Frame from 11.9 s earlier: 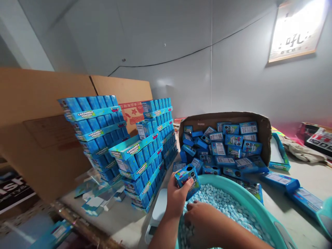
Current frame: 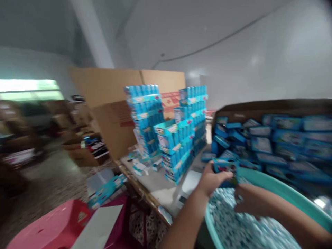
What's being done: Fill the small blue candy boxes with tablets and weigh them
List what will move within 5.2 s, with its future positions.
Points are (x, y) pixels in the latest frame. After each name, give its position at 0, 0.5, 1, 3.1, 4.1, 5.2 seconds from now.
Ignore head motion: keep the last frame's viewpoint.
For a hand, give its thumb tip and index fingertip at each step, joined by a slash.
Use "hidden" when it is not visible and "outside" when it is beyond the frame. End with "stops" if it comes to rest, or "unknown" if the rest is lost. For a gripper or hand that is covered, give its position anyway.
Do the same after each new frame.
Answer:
small blue candy box: (226, 172) (230, 164) (233, 172) (230, 167) (231, 171) (239, 181)
handful of blue and white tablets: hidden hidden hidden (235, 197) (257, 153) (261, 161)
left hand: (235, 178)/(228, 169) (238, 167)/(231, 159) (241, 178)/(236, 167) (238, 174)/(231, 164) (238, 175)/(232, 166) (246, 187)/(240, 175)

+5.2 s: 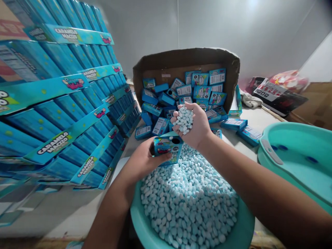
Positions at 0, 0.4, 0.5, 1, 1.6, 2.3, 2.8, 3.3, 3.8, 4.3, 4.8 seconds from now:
handful of blue and white tablets: (184, 120) (182, 121) (182, 121) (181, 124) (181, 125) (180, 124) (177, 126) (175, 125) (175, 126) hidden hidden
right hand: (184, 103)/(181, 107) (181, 102)/(177, 109) (180, 103)/(176, 110) (178, 104)/(175, 112) (177, 105)/(175, 114) (176, 106)/(174, 116) (173, 107)/(171, 117) (172, 107)/(169, 117) (169, 107)/(168, 120) (164, 114)/(164, 121) (163, 115)/(160, 119)

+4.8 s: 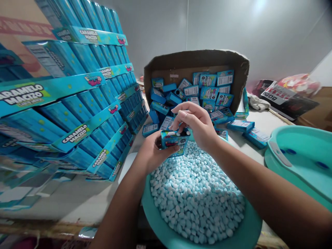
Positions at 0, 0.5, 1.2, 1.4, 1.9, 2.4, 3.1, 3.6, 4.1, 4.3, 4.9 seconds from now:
small blue candy box: (175, 142) (174, 143) (173, 140) (173, 139) (170, 137) (169, 138) (162, 131) (163, 132) (164, 132) (165, 133) (172, 147)
handful of blue and white tablets: hidden hidden hidden hidden hidden hidden hidden hidden hidden (182, 162) (184, 139)
left hand: (182, 147)/(176, 137) (181, 146)/(177, 135) (180, 145)/(174, 135) (180, 145)/(173, 136) (177, 141)/(172, 132) (178, 143)/(172, 132) (170, 134)/(161, 127) (171, 135)/(162, 128) (172, 135)/(163, 128) (173, 137)/(165, 129) (181, 152)/(179, 141)
right hand: (178, 111)/(174, 115) (172, 119)/(168, 121) (183, 109)/(163, 129) (186, 105)/(163, 128) (173, 125)/(169, 125) (169, 125)/(172, 124) (170, 161)/(178, 155) (162, 178)/(171, 171) (168, 186)/(171, 172) (170, 181)/(175, 174) (166, 131)/(173, 137)

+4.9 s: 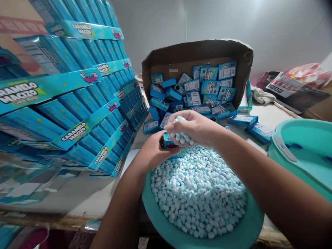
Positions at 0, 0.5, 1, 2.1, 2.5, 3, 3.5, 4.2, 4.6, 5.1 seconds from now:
small blue candy box: (171, 143) (177, 147) (177, 146) (176, 146) (176, 147) (176, 147) (175, 145) (175, 143) (172, 140) (170, 139)
handful of blue and white tablets: (182, 134) (182, 123) (181, 124) (180, 123) (179, 124) (180, 124) (182, 125) hidden hidden hidden
left hand: (181, 148)/(179, 137) (183, 152)/(179, 140) (182, 152)/(179, 140) (183, 153)/(180, 138) (182, 153)/(179, 137) (182, 154)/(179, 139) (182, 151)/(177, 138) (180, 149)/(175, 137) (180, 145)/(173, 134) (177, 141)/(169, 130)
right hand: (163, 127)/(171, 133) (170, 106)/(177, 115) (170, 110)/(176, 116) (171, 111)/(176, 121) (170, 113)/(176, 122) (171, 112)/(176, 121) (172, 110)/(177, 121) (172, 111)/(177, 121) (169, 111)/(170, 128) (171, 109)/(172, 130)

